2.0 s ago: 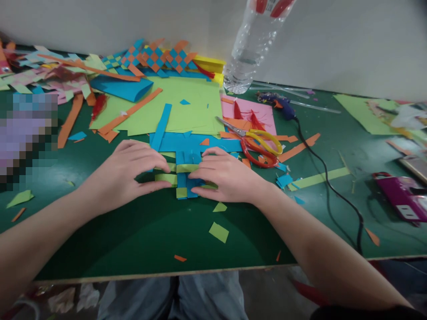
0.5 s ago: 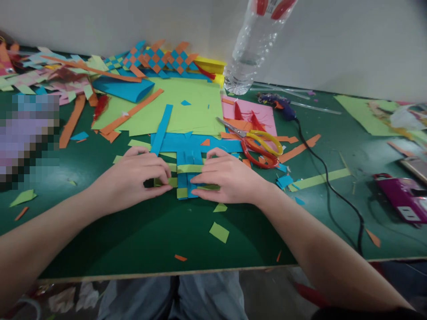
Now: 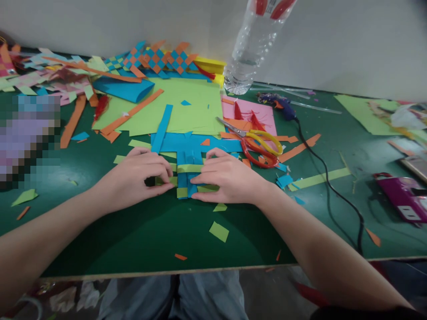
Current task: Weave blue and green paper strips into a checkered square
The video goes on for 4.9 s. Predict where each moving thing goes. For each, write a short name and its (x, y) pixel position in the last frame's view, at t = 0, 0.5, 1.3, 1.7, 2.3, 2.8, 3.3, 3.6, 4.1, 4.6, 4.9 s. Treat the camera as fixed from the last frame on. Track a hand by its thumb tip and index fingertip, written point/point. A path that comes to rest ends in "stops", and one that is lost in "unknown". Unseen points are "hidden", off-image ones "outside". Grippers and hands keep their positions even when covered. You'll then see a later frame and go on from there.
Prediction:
left hand: (174, 181)/(160, 188) (176, 181)/(163, 188) (173, 181)/(168, 177) (171, 180)/(163, 185) (171, 178)/(162, 185) (173, 179)/(163, 186) (175, 179)/(167, 185) (176, 180)/(168, 185) (177, 182)/(171, 184) (169, 183)/(159, 174) (171, 182)/(158, 179)

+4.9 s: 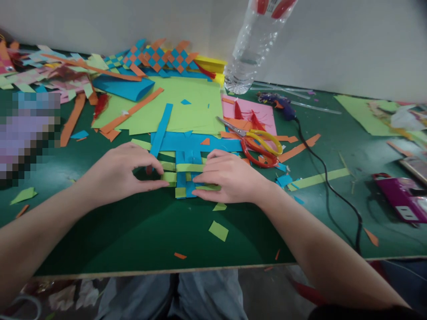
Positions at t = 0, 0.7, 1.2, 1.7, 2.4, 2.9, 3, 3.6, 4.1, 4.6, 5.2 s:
left hand: (171, 181)/(158, 178) (171, 181)/(165, 179) (172, 182)/(167, 178) (172, 183)/(170, 179) (175, 184)/(170, 180) (176, 183)/(172, 182) (177, 183)/(172, 182) (181, 187)/(174, 183) (174, 183)/(171, 177) (179, 186)/(172, 182) (172, 189)/(170, 180)
right hand: (191, 193)/(197, 187) (191, 192)/(196, 187) (197, 181)/(208, 181) (197, 177)/(194, 163) (191, 195)/(183, 161) stops

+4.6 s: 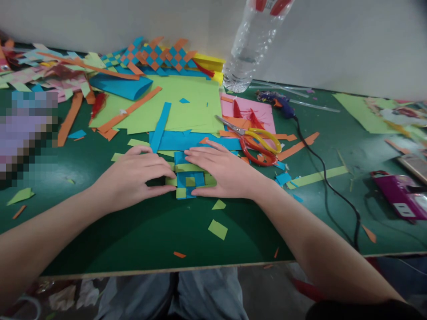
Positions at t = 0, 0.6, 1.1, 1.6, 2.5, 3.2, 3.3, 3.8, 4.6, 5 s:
left hand: (178, 185)/(171, 181) (171, 188)/(169, 179) (172, 188)/(172, 183) (170, 182)/(168, 175) (168, 184)/(170, 186) (171, 189)/(172, 176) (170, 189)/(170, 175) (169, 184)/(169, 182) (171, 187)/(169, 179) (172, 187)/(169, 181)

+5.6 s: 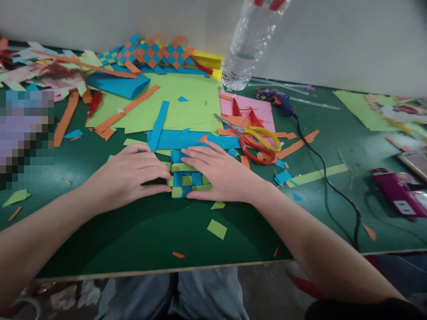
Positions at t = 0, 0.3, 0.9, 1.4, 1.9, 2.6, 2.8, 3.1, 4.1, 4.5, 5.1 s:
green paper strip: (170, 182) (171, 183) (171, 182) (171, 182) (171, 183) (186, 181) stops
left hand: (170, 186)/(167, 182) (171, 187)/(169, 182) (168, 187)/(164, 182) (165, 182)/(167, 181) (167, 184)/(168, 184) (170, 185)/(170, 186) (169, 186)/(170, 184) (166, 185)/(163, 188) (165, 185)/(167, 187) (166, 185)/(162, 191) (167, 187)/(168, 189)

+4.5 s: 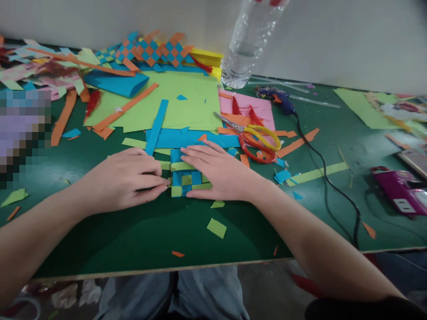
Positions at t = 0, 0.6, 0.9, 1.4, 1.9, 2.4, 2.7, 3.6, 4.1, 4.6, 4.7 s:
left hand: (165, 184)/(161, 190) (166, 186)/(167, 188) (165, 184)/(158, 183) (167, 185)/(165, 181) (166, 181)/(157, 185) (167, 180)/(181, 177) (165, 179)/(183, 175) (162, 178)/(181, 176) (161, 176)/(178, 177) (163, 175)/(170, 179) (160, 173)/(167, 178)

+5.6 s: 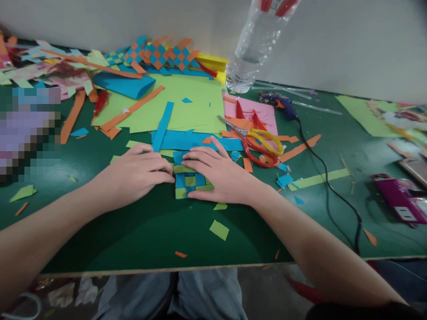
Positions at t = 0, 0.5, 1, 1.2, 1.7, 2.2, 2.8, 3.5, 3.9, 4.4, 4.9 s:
left hand: (162, 171)/(170, 184) (167, 182)/(185, 188) (166, 183)/(182, 190) (166, 184)/(182, 192) (166, 186)/(181, 193) (168, 173)/(174, 171) (179, 187)/(178, 168) (179, 187)/(177, 170) stops
right hand: (185, 196)/(180, 167) (184, 197)/(181, 166) (184, 197)/(180, 163) (184, 198)/(180, 163) (195, 166)/(194, 159) (207, 163)/(201, 164) (202, 167)/(201, 165) (202, 167)/(202, 168) (198, 168)/(202, 169) (195, 171)/(197, 166) (205, 158)/(197, 159)

